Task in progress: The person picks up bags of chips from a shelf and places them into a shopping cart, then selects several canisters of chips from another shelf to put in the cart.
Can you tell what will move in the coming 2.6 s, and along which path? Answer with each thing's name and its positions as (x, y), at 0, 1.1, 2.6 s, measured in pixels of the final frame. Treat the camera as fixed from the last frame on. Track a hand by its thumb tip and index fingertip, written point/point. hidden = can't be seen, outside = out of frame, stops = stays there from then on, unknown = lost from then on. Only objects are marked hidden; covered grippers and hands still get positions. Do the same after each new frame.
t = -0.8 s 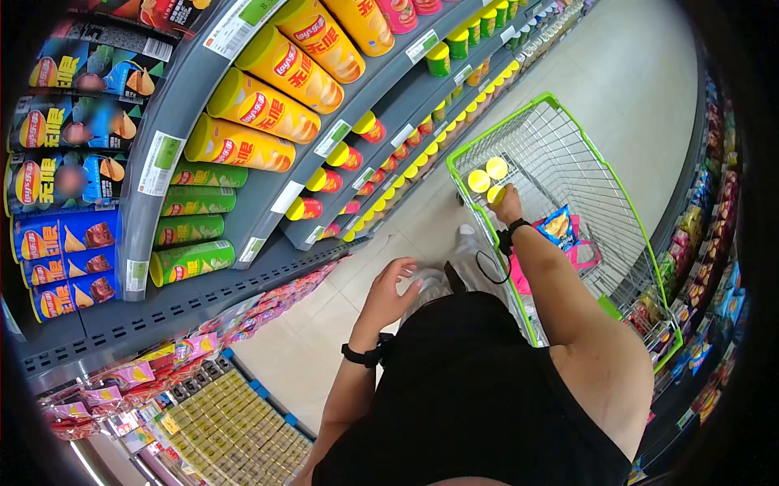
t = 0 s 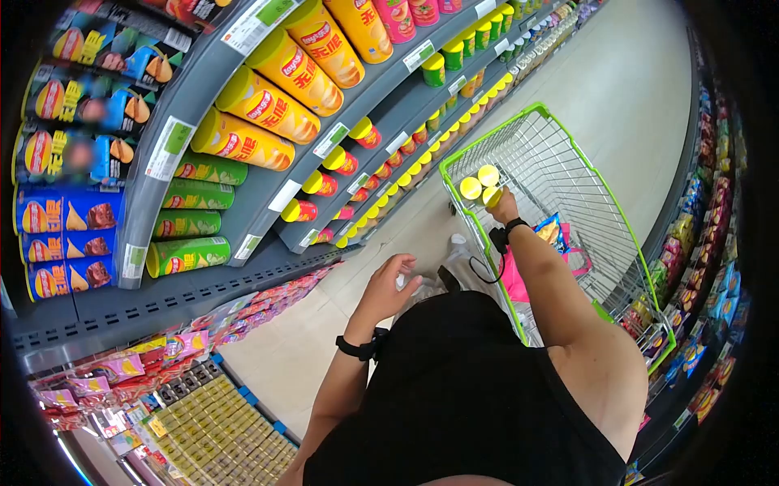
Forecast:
green chip canister with yellow lid: (212, 169) (212, 169) (258, 226)
left hand: (420, 280)/(413, 260) (355, 322)/(346, 308) (336, 336)/(330, 322)
right hand: (486, 209)/(503, 185) (229, 252)/(198, 217) (231, 271)/(204, 247)

